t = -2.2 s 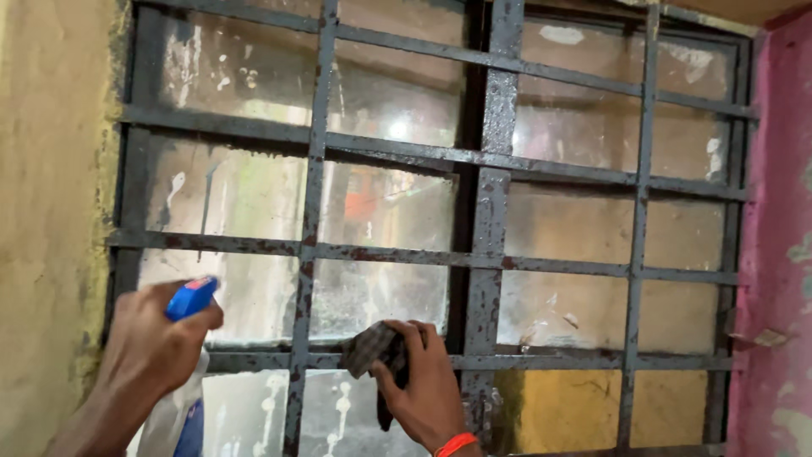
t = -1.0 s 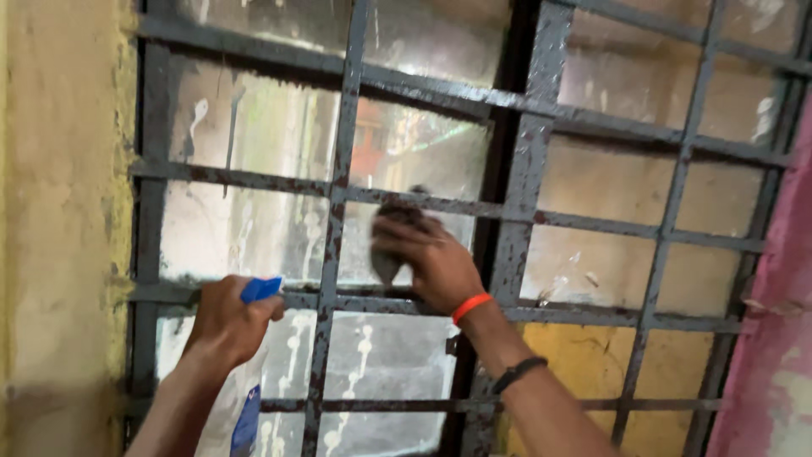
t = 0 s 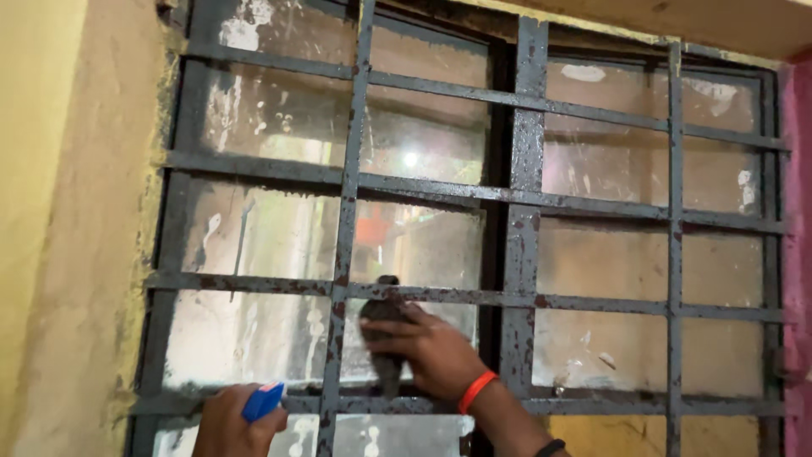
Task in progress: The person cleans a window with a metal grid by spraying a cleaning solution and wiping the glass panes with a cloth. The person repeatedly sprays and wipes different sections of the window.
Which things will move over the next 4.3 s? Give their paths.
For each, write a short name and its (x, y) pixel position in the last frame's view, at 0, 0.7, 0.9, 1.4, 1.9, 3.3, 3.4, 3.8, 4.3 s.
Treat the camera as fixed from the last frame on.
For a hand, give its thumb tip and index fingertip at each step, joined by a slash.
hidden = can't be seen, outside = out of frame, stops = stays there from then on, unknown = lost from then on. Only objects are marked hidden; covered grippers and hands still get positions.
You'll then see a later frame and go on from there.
clear spray bottle with blue nozzle: (260, 413) (205, 434) (202, 438) (237, 416) outside outside outside outside outside
dark checked cloth: (384, 333) (274, 348) (284, 320) (293, 326) (256, 232) (422, 439) (421, 440) (421, 445) outside
left hand: (282, 413)/(278, 402) (217, 439)/(220, 414) (220, 440)/(223, 415) (248, 411)/(254, 393) (239, 434)/(230, 417) outside outside outside outside
right hand: (404, 364)/(371, 343) (257, 373)/(255, 315) (255, 334)/(282, 274) (285, 370)/(275, 326) (253, 259)/(235, 236) (443, 421)/(436, 382) (442, 420)/(437, 385) (444, 428)/(438, 389) outside/(332, 443)

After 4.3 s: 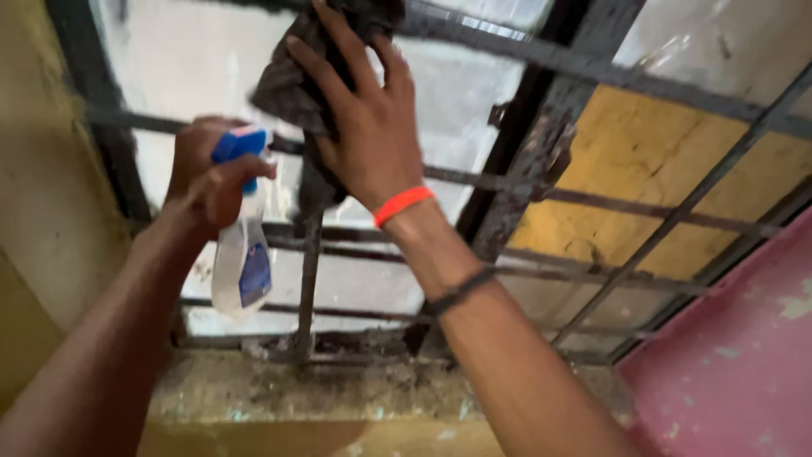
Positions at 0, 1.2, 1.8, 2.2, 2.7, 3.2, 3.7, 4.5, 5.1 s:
clear spray bottle with blue nozzle: (241, 235) (236, 247) (233, 242) (220, 151) outside outside outside outside outside
dark checked cloth: (317, 89) (321, 199) (405, 178) (533, 150) (646, 83) (663, 86) (625, 79) outside outside
left hand: (269, 165)/(262, 161) (271, 168)/(266, 150) (269, 157)/(261, 162) (251, 111)/(244, 93) outside outside outside outside outside
right hand: (323, 126)/(297, 50) (335, 204)/(335, 170) (438, 173)/(453, 119) (579, 133)/(627, 43) (691, 73)/outside (691, 93)/(754, 3) (647, 102)/(659, 42) outside outside

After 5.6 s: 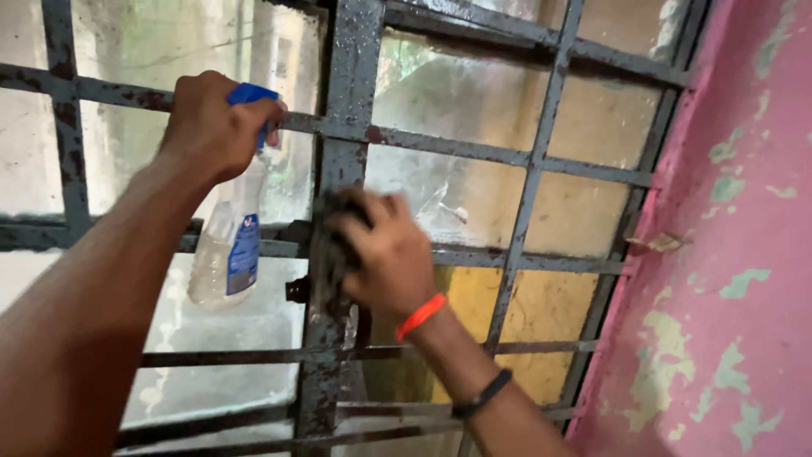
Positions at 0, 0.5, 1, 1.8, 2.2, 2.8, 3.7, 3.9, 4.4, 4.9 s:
clear spray bottle with blue nozzle: (232, 213) (205, 220) (216, 235) (203, 248) (169, 213) (180, 179) outside outside outside (169, 47)
dark checked cloth: (334, 251) (298, 250) (329, 181) (330, 9) (388, 121) (404, 140) (405, 142) (391, 141) (398, 37) outside
left hand: (272, 109)/(271, 130) (257, 116)/(245, 141) (258, 127)/(240, 145) (255, 137)/(231, 135) (224, 120)/(183, 97) (229, 97)/(209, 118) outside outside outside outside
right hand: (352, 263)/(330, 221) (314, 291)/(299, 216) (361, 197)/(329, 130) (362, 69)/outside (402, 135)/(378, 91) (427, 143)/(424, 93) (399, 155)/(392, 116) (397, 155)/(392, 108) (416, 50)/outside outside

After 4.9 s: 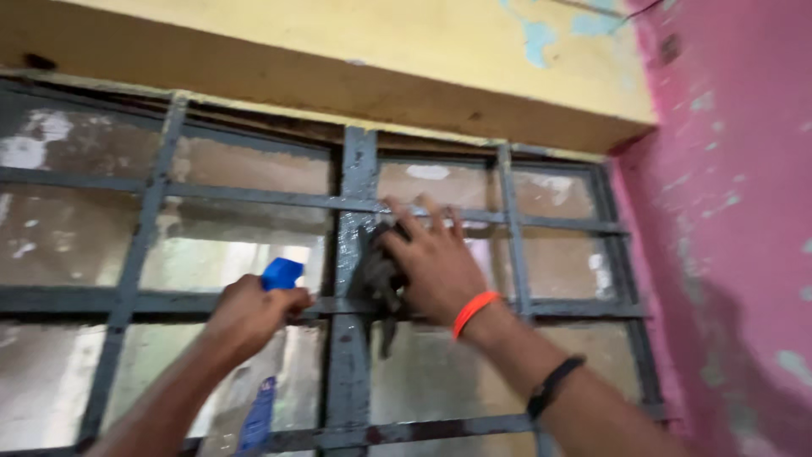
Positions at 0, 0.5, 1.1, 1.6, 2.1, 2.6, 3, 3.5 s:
clear spray bottle with blue nozzle: (254, 381) (258, 409) (227, 382) outside outside outside outside outside
dark checked cloth: (379, 282) (351, 225) (377, 417) outside outside outside outside outside
left hand: (304, 297)/(288, 319) (312, 309)/(305, 325) (300, 294)/(301, 313) (216, 441)/outside outside outside outside outside
right hand: (401, 279)/(386, 243) (367, 229)/(348, 184) (388, 423)/(367, 373) outside/(356, 435) outside outside outside outside

